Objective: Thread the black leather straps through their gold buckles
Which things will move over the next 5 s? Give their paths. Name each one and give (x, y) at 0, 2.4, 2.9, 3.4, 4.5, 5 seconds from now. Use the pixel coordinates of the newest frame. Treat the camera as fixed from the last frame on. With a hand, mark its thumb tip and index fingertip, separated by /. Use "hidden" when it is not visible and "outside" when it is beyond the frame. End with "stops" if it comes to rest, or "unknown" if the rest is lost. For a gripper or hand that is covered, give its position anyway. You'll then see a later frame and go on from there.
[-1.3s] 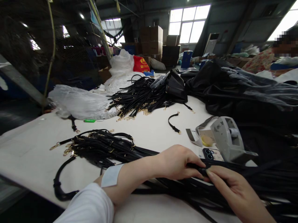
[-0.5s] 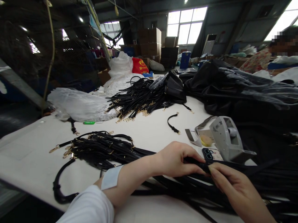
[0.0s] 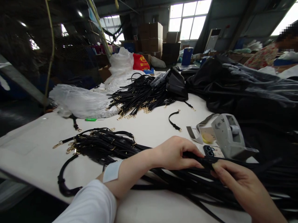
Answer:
black strap with gold buckle: (208, 162) (180, 147) (194, 165) hidden hidden hidden
short black buckle strap: (170, 120) (170, 120) (170, 120) (170, 120) (173, 120) (157, 134)
right hand: (211, 167)/(212, 178) (183, 153)/(177, 154) (246, 187)/(247, 201) outside unknown

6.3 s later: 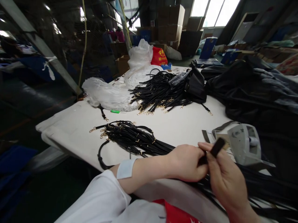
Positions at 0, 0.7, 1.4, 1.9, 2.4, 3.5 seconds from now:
short black buckle strap: (200, 161) (195, 150) (197, 150) (198, 151) (204, 156) (202, 162)
long black leather strap: (215, 151) (231, 156) (236, 159) (238, 161) (249, 162) (223, 165)
left hand: (206, 165)/(201, 163) (204, 151)/(201, 153) (208, 152)/(203, 151) (208, 152)/(203, 152) (220, 165)/(214, 157) (216, 169)/(212, 162)
right hand: (212, 157)/(204, 145) (228, 155)/(221, 151) (232, 159)/(226, 153) (229, 159)/(224, 153) (253, 160)/(246, 152) (217, 162)/(219, 176)

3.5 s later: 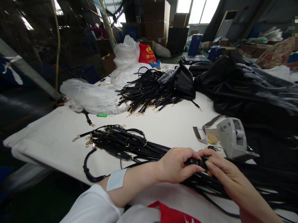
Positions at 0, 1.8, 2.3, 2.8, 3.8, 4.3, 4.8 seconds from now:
short black buckle strap: (193, 162) (198, 162) (195, 161) (172, 155) (177, 165) (192, 169) (194, 173)
long black leather strap: (212, 166) (212, 174) (218, 177) (211, 173) (201, 174) (209, 176) (206, 179)
right hand: (206, 163)/(209, 178) (199, 171)/(203, 170) (202, 175)/(208, 174) (210, 176)/(211, 170) unknown

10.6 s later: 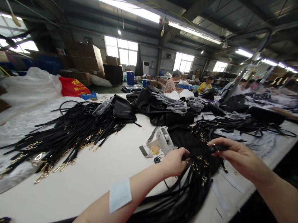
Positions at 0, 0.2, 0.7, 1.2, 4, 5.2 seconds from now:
bundle of long black straps: (151, 208) (151, 208) (151, 208) (151, 208) (115, 188) (86, 219)
black strap with gold clasp: (203, 152) (193, 153) (145, 165) (125, 200) hidden hidden
left hand: (187, 162)/(187, 153) (172, 158)/(175, 156) (116, 169)/(117, 169) outside/(46, 209) outside unknown
right hand: (216, 148)/(209, 145) (206, 157)/(203, 151) (160, 171)/(162, 165) (179, 181)/(175, 182) (191, 177)/(189, 172) (181, 185)/(179, 178)

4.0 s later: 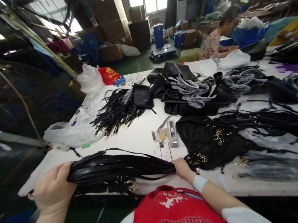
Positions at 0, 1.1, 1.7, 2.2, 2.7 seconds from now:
bundle of long black straps: (121, 167) (118, 166) (154, 145) outside (276, 107)
right hand: (173, 170)/(174, 166) (162, 173)/(164, 168) (224, 144)/(218, 140) outside outside

